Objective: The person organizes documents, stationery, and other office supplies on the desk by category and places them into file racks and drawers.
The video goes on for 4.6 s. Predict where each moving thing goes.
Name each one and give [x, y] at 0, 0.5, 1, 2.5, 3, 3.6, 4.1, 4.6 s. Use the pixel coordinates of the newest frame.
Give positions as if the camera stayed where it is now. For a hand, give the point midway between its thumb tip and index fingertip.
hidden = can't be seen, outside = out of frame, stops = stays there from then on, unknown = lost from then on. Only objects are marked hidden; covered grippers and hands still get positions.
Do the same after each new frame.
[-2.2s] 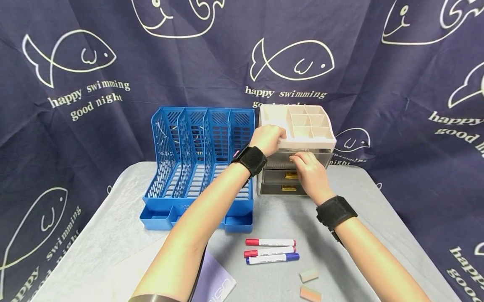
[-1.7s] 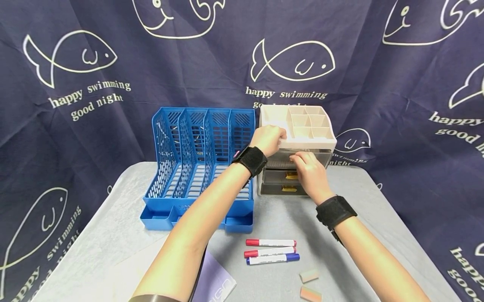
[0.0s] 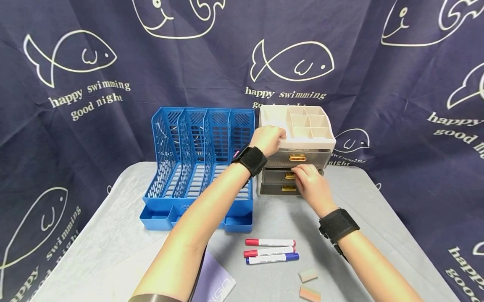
translucent gray middle drawer with gold handle: [293, 176] [292, 176] [292, 177] [292, 177] [293, 179] [295, 182] [295, 185] [295, 187]
right hand: [293, 173] [291, 178] [289, 178] [289, 179] [290, 181] [291, 187] [291, 191] [291, 195]

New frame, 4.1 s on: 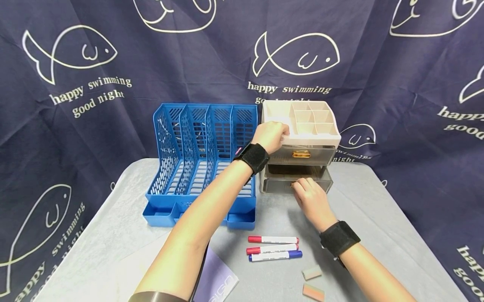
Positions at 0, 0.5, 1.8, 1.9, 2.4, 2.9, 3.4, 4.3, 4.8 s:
right hand: [295, 189] [295, 193] [297, 205] [297, 205] [291, 207] [276, 226] [271, 239] stops

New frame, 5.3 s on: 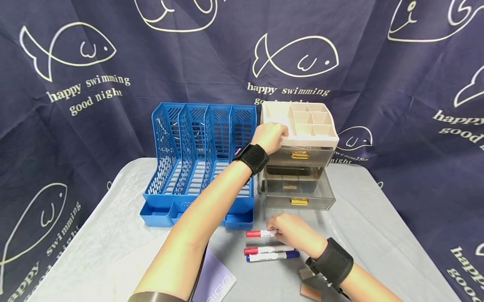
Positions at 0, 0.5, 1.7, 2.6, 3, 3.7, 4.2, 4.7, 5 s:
red-capped white marker: [271, 233] [278, 223] [294, 201] [294, 185] stops
right hand: [274, 237] [279, 225] [296, 201] [297, 188] [296, 191] [295, 189] [296, 190] [294, 188] [287, 186]

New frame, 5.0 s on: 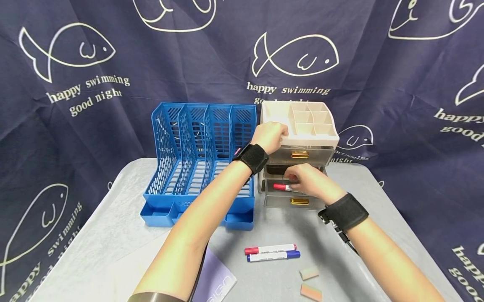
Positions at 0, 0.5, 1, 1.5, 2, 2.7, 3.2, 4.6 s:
red-capped white marker: [270, 248] [270, 248] [270, 248] [270, 248] [270, 248] [270, 248] [270, 249] [270, 237]
right hand: [287, 186] [277, 191] [272, 202] [268, 221] [268, 238] [271, 248] [271, 251] [277, 237]

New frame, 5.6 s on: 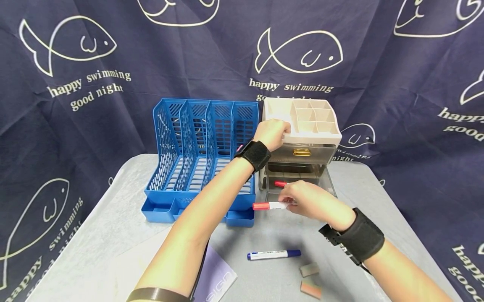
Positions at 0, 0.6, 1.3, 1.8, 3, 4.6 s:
red-capped white marker: [282, 206] [292, 191] [297, 186] [297, 187] [296, 191] [298, 197]
right hand: [285, 208] [295, 194] [301, 191] [302, 190] [302, 191] [295, 188]

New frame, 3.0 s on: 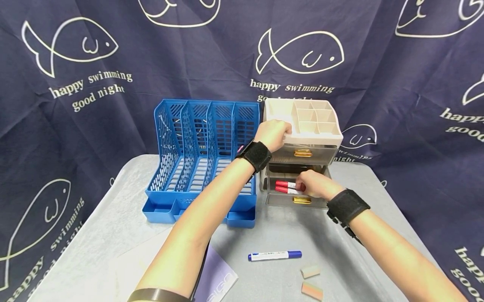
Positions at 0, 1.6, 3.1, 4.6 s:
right hand: [303, 192] [296, 189] [271, 249] [271, 257]

